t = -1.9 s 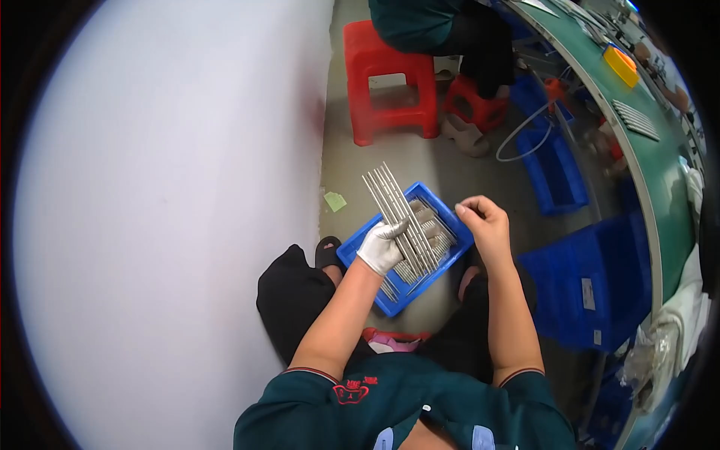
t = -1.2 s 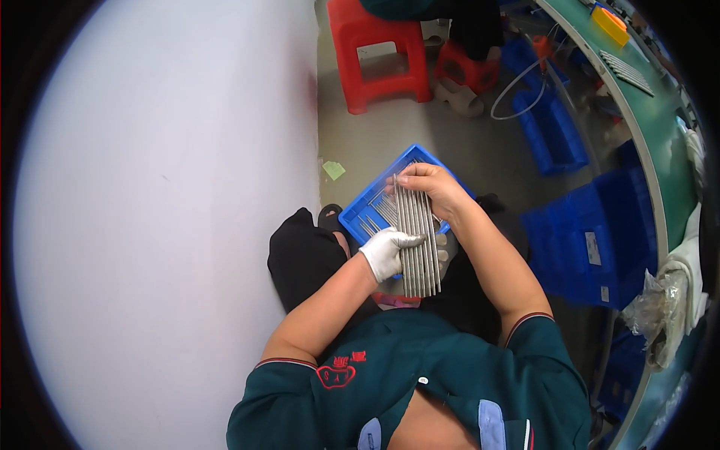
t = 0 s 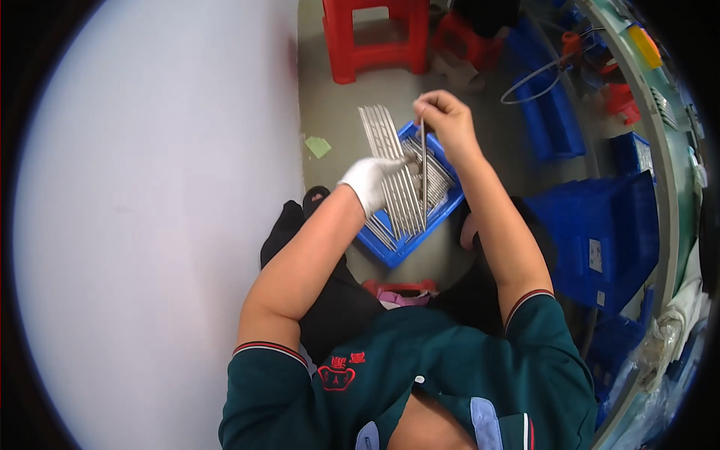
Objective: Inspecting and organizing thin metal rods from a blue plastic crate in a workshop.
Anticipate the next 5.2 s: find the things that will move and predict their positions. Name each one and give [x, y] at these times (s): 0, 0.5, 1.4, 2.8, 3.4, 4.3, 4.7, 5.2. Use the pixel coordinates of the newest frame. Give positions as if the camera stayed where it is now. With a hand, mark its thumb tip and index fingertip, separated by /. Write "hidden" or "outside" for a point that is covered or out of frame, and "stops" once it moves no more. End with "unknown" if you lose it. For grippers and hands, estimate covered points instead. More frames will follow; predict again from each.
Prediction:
bundle of thin metal rods: [393, 172] [322, 180] [350, 164] [432, 220] [427, 215] [426, 209] stops
single thin metal rod: [424, 171] [389, 205] hidden hidden hidden hidden hidden hidden
left hand: [399, 159]/[410, 156] [317, 160]/[330, 157] [350, 147]/[362, 143] [442, 207]/[462, 213] [436, 201]/[458, 206] [437, 199]/[457, 200] [435, 198]/[455, 198] [432, 195]/[451, 196]
right hand: [417, 105]/[415, 105] [376, 183]/[375, 180] [399, 164]/[400, 160] [409, 144]/[408, 143] [407, 138]/[406, 138] [420, 124]/[417, 123] [414, 132]/[412, 132] [421, 127]/[419, 125]

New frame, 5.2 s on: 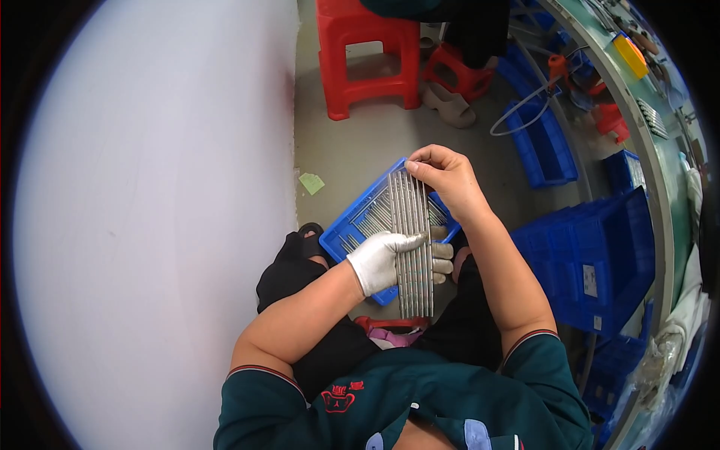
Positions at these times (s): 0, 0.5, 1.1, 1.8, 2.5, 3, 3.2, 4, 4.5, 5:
bundle of thin metal rods: [412, 243] [412, 244] [407, 239] [408, 239] [392, 226] stops
left hand: [421, 233]/[441, 233] [422, 233]/[443, 232] [420, 233]/[436, 228] [421, 237]/[435, 227] [405, 224]/[417, 210] stops
right hand: [410, 165]/[407, 163] [406, 166]/[404, 164] [411, 162]/[409, 161] [409, 159]/[407, 160] [412, 171]/[414, 168] [406, 180]/[410, 178] [409, 179]/[413, 175] [405, 177]/[408, 175] stops

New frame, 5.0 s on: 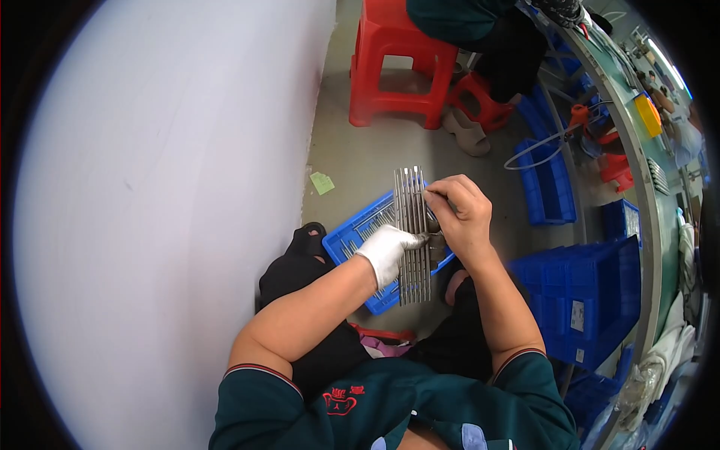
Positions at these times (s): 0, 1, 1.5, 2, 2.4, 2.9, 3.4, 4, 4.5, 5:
right hand: [432, 194]/[435, 191] [427, 199]/[430, 196] [429, 195]/[433, 193] [431, 195]/[434, 192] [426, 195]/[428, 190] [425, 197]/[426, 193] [431, 193]/[434, 191] [427, 201]/[427, 194] [430, 197]/[435, 192] [416, 207]/[421, 205]

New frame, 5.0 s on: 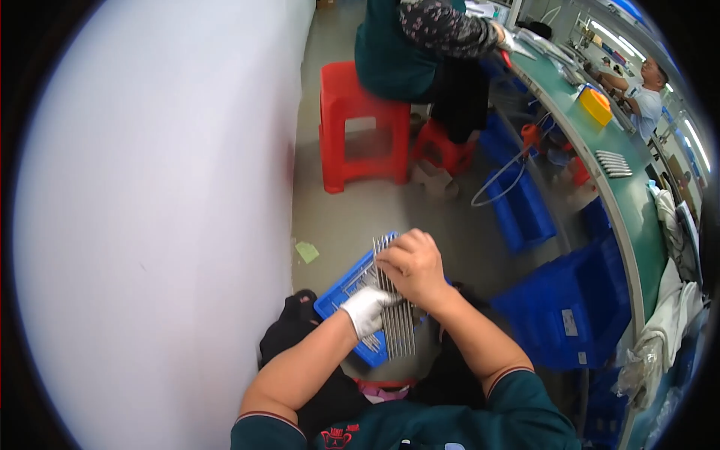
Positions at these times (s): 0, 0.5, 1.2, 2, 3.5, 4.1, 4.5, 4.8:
bundle of thin metal rods: [394, 297] [396, 287] [398, 286] [395, 284] stops
left hand: [403, 297]/[406, 274] [406, 285]/[414, 277] stops
right hand: [384, 262]/[387, 260] [396, 256]/[397, 251] [391, 264]/[392, 261] [396, 257]/[397, 252] [397, 256]/[398, 253] [401, 255]/[402, 251] [397, 256]/[398, 254] [408, 250]/[411, 245]

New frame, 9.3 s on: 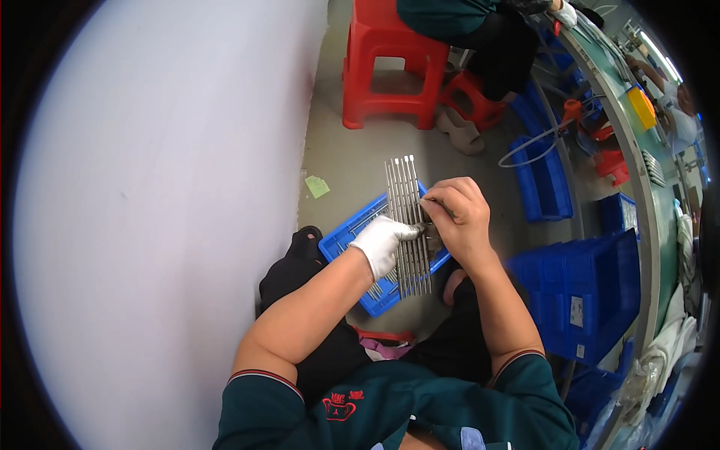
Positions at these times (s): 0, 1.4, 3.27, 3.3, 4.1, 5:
left hand: [420, 227]/[429, 214] [419, 224]/[425, 212] [419, 228]/[428, 216] [418, 228]/[427, 216] [421, 222]/[426, 212] [415, 213]/[422, 209]
right hand: [431, 203]/[433, 199] [425, 205]/[427, 200] [417, 209]/[418, 203] [418, 210]/[418, 202] [414, 212]/[416, 205] [407, 216]/[406, 210]

